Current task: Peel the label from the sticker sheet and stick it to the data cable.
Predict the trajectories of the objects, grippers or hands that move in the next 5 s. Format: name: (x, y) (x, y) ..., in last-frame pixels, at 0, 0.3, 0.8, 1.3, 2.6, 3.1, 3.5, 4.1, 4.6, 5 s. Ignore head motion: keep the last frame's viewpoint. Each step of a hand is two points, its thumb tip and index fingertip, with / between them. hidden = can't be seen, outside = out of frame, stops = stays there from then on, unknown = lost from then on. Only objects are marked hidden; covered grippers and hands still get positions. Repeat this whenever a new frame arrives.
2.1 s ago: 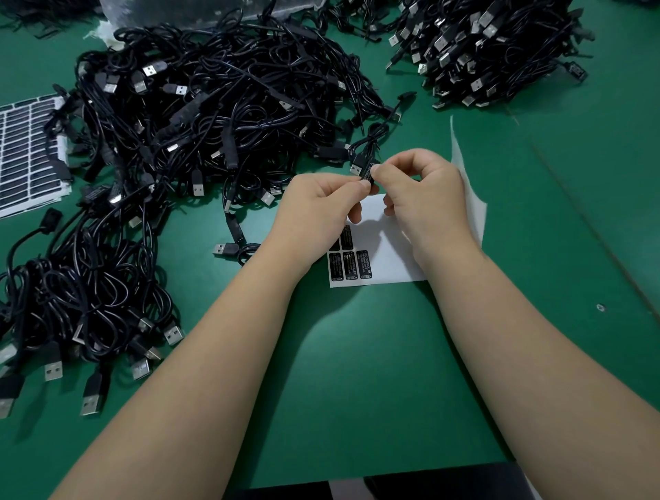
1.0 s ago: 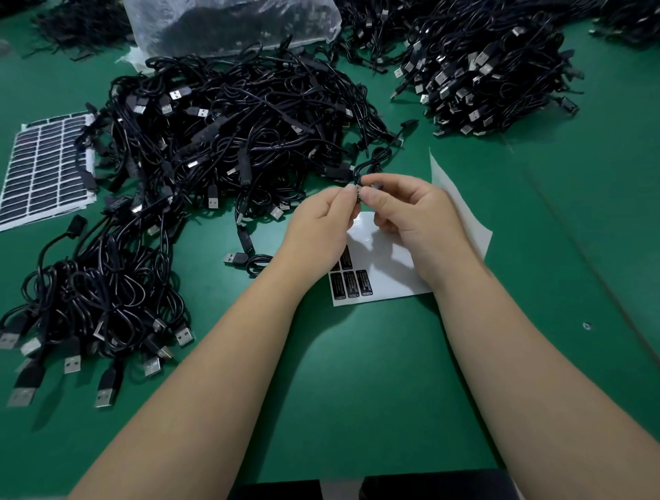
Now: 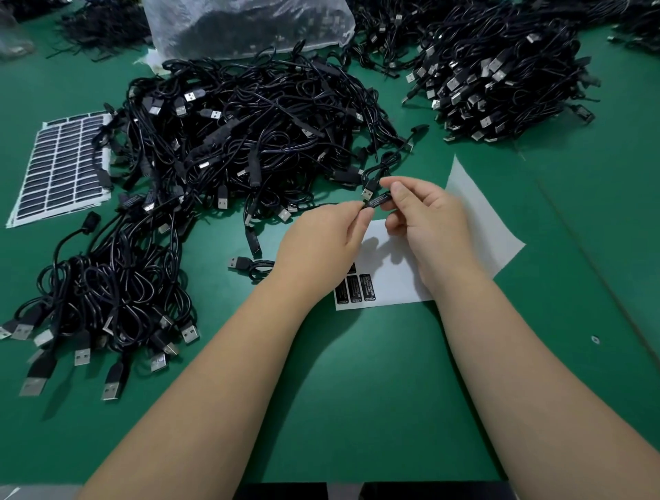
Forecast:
white sticker sheet: (398, 265) (398, 265) (398, 265) (398, 265) (376, 193) (376, 196) (376, 192) (371, 197) (371, 255) (381, 268)
black bundled USB cable: (262, 270) (260, 275) (146, 260) hidden hidden hidden hidden hidden hidden hidden
small black printed label: (368, 288) (368, 288) (368, 288) (368, 288) (340, 232) (343, 237) (346, 236) (350, 233) (423, 172) (390, 190)
small black printed label: (348, 258) (348, 258) (348, 258) (348, 258) (330, 200) (331, 205) (337, 204) (336, 200) (311, 235) (304, 275)
left hand: (371, 205)/(352, 233) (373, 210)/(359, 229) (139, 167)/(123, 193) (318, 215)/(310, 201) (327, 207)/(344, 211) (326, 209)/(343, 207) (331, 209)/(341, 189) (328, 208)/(339, 172) (314, 241)/(323, 202) (366, 180)/(374, 174)
right hand: (391, 186)/(379, 179) (377, 194)/(377, 183) (468, 177)/(443, 177) (492, 177)/(452, 175) (346, 225)/(344, 210) (349, 224)/(345, 219) (347, 225)/(346, 227) (354, 226)/(352, 227) (437, 174)/(438, 174) (404, 182)/(406, 187)

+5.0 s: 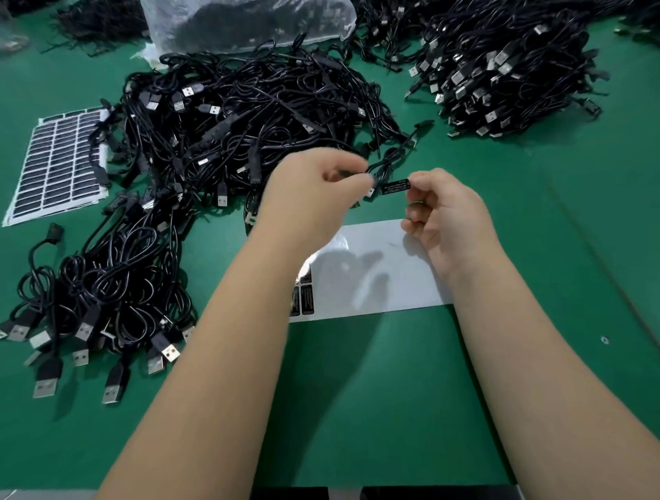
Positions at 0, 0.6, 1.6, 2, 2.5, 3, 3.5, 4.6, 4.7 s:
small black printed label: (395, 187) (372, 156) (391, 165) (386, 174) (385, 190) (377, 172) (401, 179) (391, 164) (391, 161)
left hand: (370, 177)/(378, 170) (350, 172)/(372, 160) (358, 175)/(387, 166) (356, 179)/(381, 179) (374, 190)/(368, 195) (362, 182)/(371, 181) (327, 198)/(322, 181) (330, 204)/(337, 164) (297, 217)/(306, 174)
right hand: (408, 179)/(410, 183) (388, 180)/(375, 195) (390, 179)/(396, 175) (388, 187)/(393, 188) (387, 197)/(390, 207) (379, 185)/(380, 185) (406, 179)/(409, 185) (368, 202)/(392, 167) (372, 202)/(393, 165)

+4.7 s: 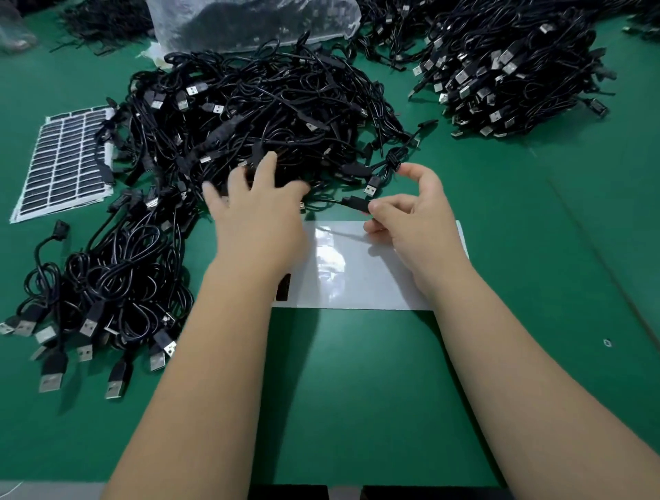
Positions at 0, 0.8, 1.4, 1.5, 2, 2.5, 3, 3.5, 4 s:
black bundled USB cable: (330, 201) (350, 160) (357, 302) (356, 304) (340, 288) (347, 272) (341, 271) stops
small black printed label: (394, 162) (460, 154) (406, 158) (402, 159) (410, 155) (400, 156) (371, 189) (367, 193) (367, 194)
left hand: (299, 217)/(308, 174) (294, 181)/(275, 136) (291, 161)/(298, 133) (343, 146)/(350, 170) (367, 204)/(376, 187) (370, 194)/(378, 173) (360, 204)/(364, 182) (363, 203)/(367, 182) (367, 203)/(371, 184)
right hand: (374, 202)/(396, 165) (440, 191)/(450, 169) (403, 188)/(402, 165) (398, 190)/(399, 164) (384, 185)/(408, 160) (381, 188)/(394, 162) (373, 187)/(377, 197) stops

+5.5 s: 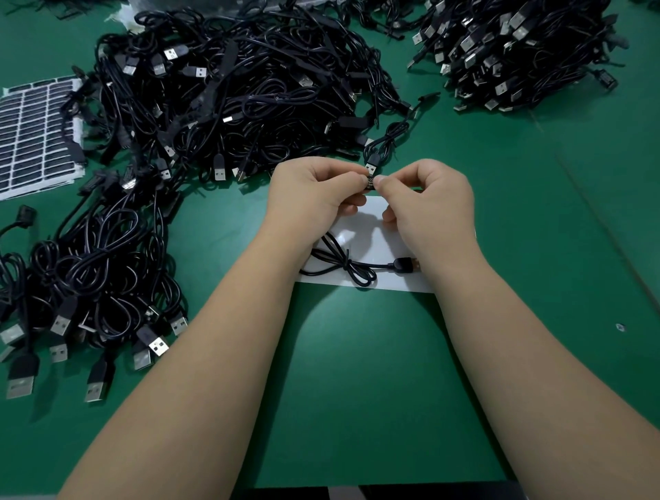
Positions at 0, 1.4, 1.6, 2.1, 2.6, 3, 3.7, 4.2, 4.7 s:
white sticker sheet: (373, 241) (373, 241) (373, 241) (373, 241) (373, 241) (373, 241) (373, 241) (373, 241) (394, 226)
black bundled USB cable: (344, 263) (343, 261) (342, 262) (344, 263) (344, 263) (349, 251) (139, 247) hidden hidden
black bundled USB cable: hidden hidden hidden hidden hidden hidden (279, 190) (311, 207) hidden
small black printed label: hidden hidden hidden hidden hidden hidden (287, 229) (307, 222) (327, 216)
left hand: (360, 182)/(368, 175) (365, 183)/(369, 164) (368, 184)/(371, 164) (369, 181)/(376, 167) (366, 182)/(369, 168) (348, 160)/(357, 184) (135, 190)/(135, 178) (304, 199)/(317, 196) (293, 193)/(286, 207)
right hand: (377, 172)/(384, 186) (391, 171)/(380, 156) (387, 167)/(381, 158) (383, 172)/(378, 163) (388, 174)/(376, 163) (424, 156)/(409, 148) (398, 172)/(385, 166) (392, 176)/(378, 173) (344, 219)/(371, 185)

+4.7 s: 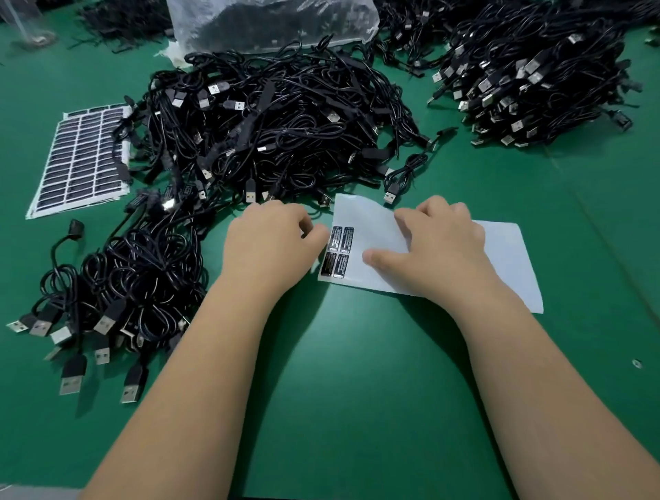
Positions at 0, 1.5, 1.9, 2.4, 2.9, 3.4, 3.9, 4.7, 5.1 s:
white sticker sheet: (412, 253) (424, 275) (433, 270) (443, 268) (423, 265) (405, 298) stops
small black printed label: (348, 239) (359, 228) (369, 236) (372, 237) (404, 195) (376, 194) (356, 199) (367, 226) (392, 200)
left hand: (317, 217)/(310, 229) (357, 222)/(341, 174) (357, 220)/(351, 194) (362, 222)/(359, 179) (346, 231)/(348, 196) (372, 207)/(375, 205) (347, 203)/(350, 213) (313, 207)/(326, 216) (309, 219)/(280, 237)
right hand: (364, 243)/(390, 212) (370, 217)/(367, 207) (369, 219)/(363, 211) (372, 219)/(368, 213) (417, 190)/(413, 188) (403, 196)/(386, 194) (377, 207)/(364, 205) (364, 223)/(370, 220) (396, 201)/(404, 195)

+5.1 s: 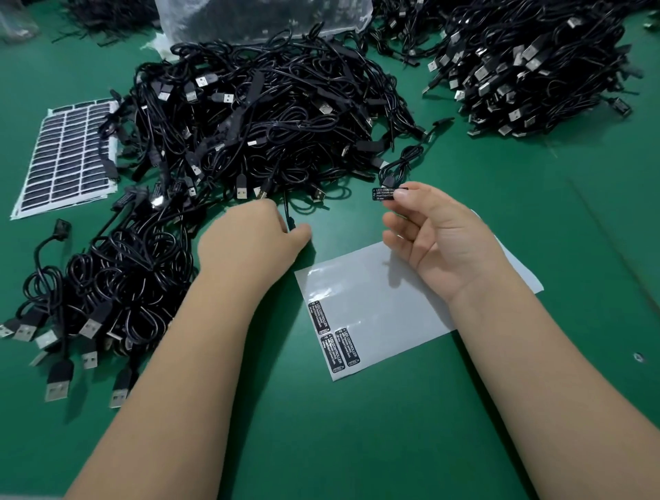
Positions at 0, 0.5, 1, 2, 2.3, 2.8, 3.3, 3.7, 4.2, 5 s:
black bundled USB cable: (288, 214) (362, 229) (351, 261) (276, 263) (267, 263) (233, 275) (241, 277) (245, 278) stops
small black printed label: (387, 194) (411, 182) (426, 179) (397, 165) (389, 170) (391, 173) (372, 201) stops
left hand: (302, 215)/(273, 234) (361, 224)/(341, 243) (384, 274)/(380, 259) (346, 193)/(357, 223) (350, 199)/(359, 229) (360, 208)/(366, 181) (362, 207)/(363, 181) (368, 203)/(363, 179) stops
right hand: (391, 195)/(399, 189) (420, 180)/(423, 191) (433, 176)/(430, 185) (411, 180)/(405, 164) (379, 201)/(393, 165) (379, 198)/(395, 167) (390, 192)/(391, 195) (391, 190)/(395, 193) (391, 190)/(393, 192) (383, 189)/(393, 196)

